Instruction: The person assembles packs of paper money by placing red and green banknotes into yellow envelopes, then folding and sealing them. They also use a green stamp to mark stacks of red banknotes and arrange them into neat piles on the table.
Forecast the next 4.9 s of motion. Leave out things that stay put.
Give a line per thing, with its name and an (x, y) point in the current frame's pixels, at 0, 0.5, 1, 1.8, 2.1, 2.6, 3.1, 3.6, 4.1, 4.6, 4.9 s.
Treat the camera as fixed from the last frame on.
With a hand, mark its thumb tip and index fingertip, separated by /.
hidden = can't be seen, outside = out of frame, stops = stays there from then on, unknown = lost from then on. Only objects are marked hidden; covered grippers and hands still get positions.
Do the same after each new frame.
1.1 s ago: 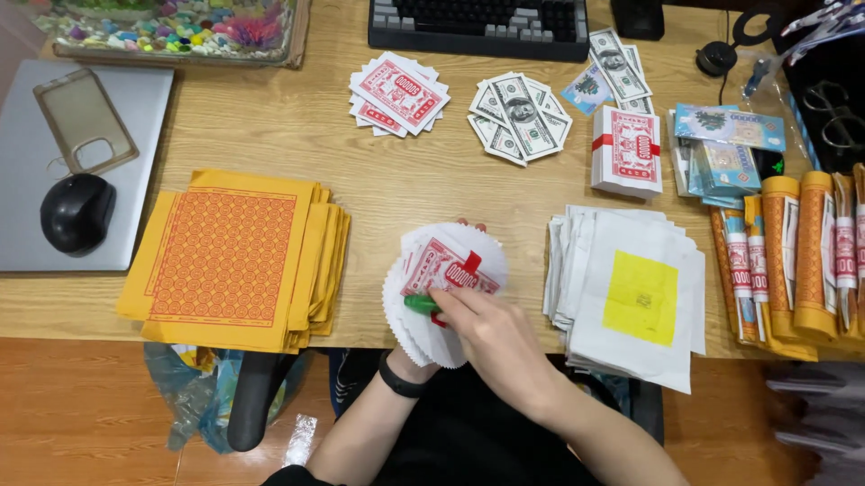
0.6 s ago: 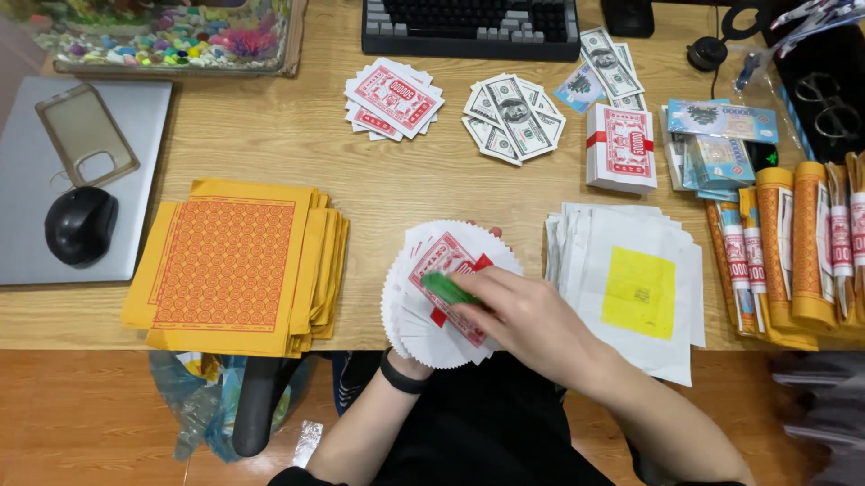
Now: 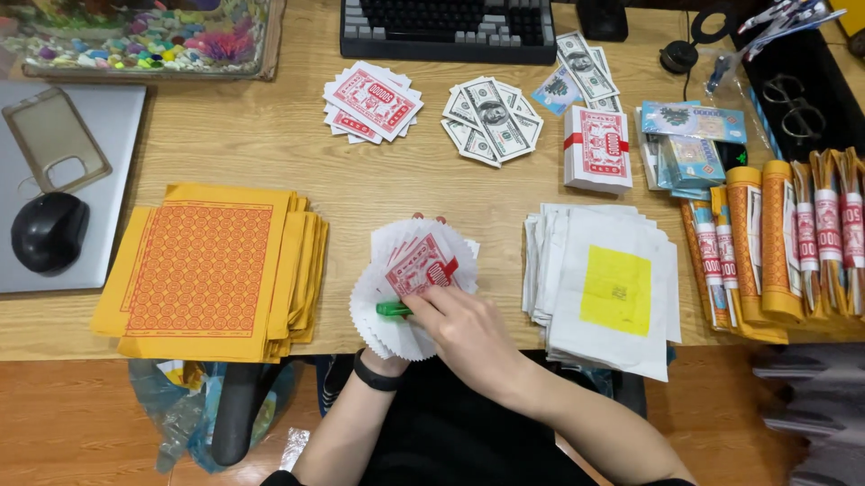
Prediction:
green lighter-shaped stamp: (393, 309) (415, 276) (435, 256) (696, 209) (674, 212) (658, 221) stops
fanned stack of red banknotes: (412, 285) (423, 281) (460, 258) (457, 246) (464, 246) (471, 256) (338, 202) (370, 230) (399, 257) (391, 257) (362, 272)
small stack of red banknotes: hidden hidden hidden (446, 320) (446, 320) (440, 299) (434, 279) (460, 280) (447, 282) (427, 285) (410, 288)
left hand: (398, 281)/(408, 261) (401, 266)/(425, 247) (392, 247)/(426, 224) (423, 252)/(410, 229) (428, 252)/(415, 228) (440, 254)/(433, 233) (311, 219)/(285, 197) (347, 236)/(326, 205) (382, 253)/(376, 229) (372, 253)/(369, 229) (348, 262)/(341, 214)
right hand: (413, 315)/(408, 307) (411, 303)/(417, 278) (441, 267)/(440, 250) (690, 221)/(709, 213) (675, 220)/(693, 213) (538, 224)/(535, 206) (431, 344)/(420, 305) (470, 296)/(468, 270) (412, 240)/(419, 180) (406, 219)/(408, 204) (388, 245)/(390, 241)

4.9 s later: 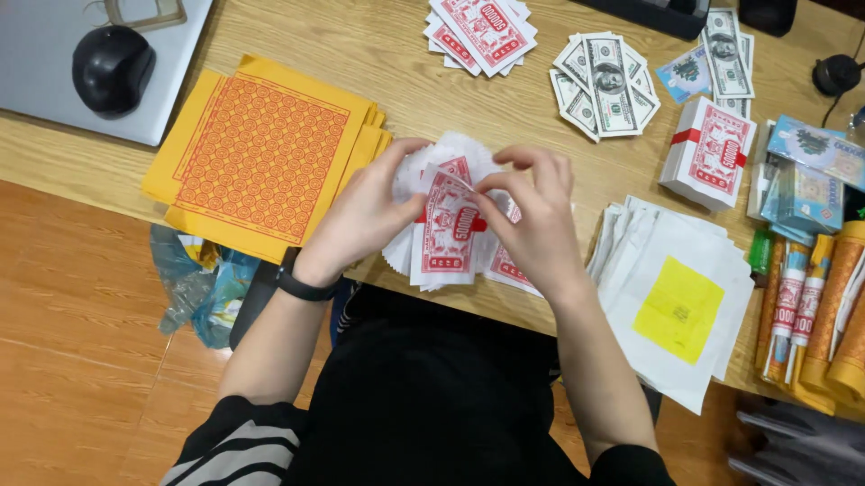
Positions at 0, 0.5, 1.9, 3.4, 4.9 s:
fanned stack of red banknotes: (443, 213) (459, 234) (428, 214) stops
small stack of red banknotes: (511, 257) (511, 257) (511, 257) (496, 216) (604, 184)
bunch of red banknotes with red band: hidden hidden (500, 227) (491, 218) (587, 187)
left hand: (426, 198)/(433, 142) (454, 216)/(439, 134) (506, 210)/(535, 202) (467, 181)/(533, 192) (562, 179)/(576, 164)
right hand: (476, 192)/(482, 189) (510, 199)/(512, 192) (563, 172)/(547, 152) (496, 300)/(503, 261) (599, 200)/(612, 184)

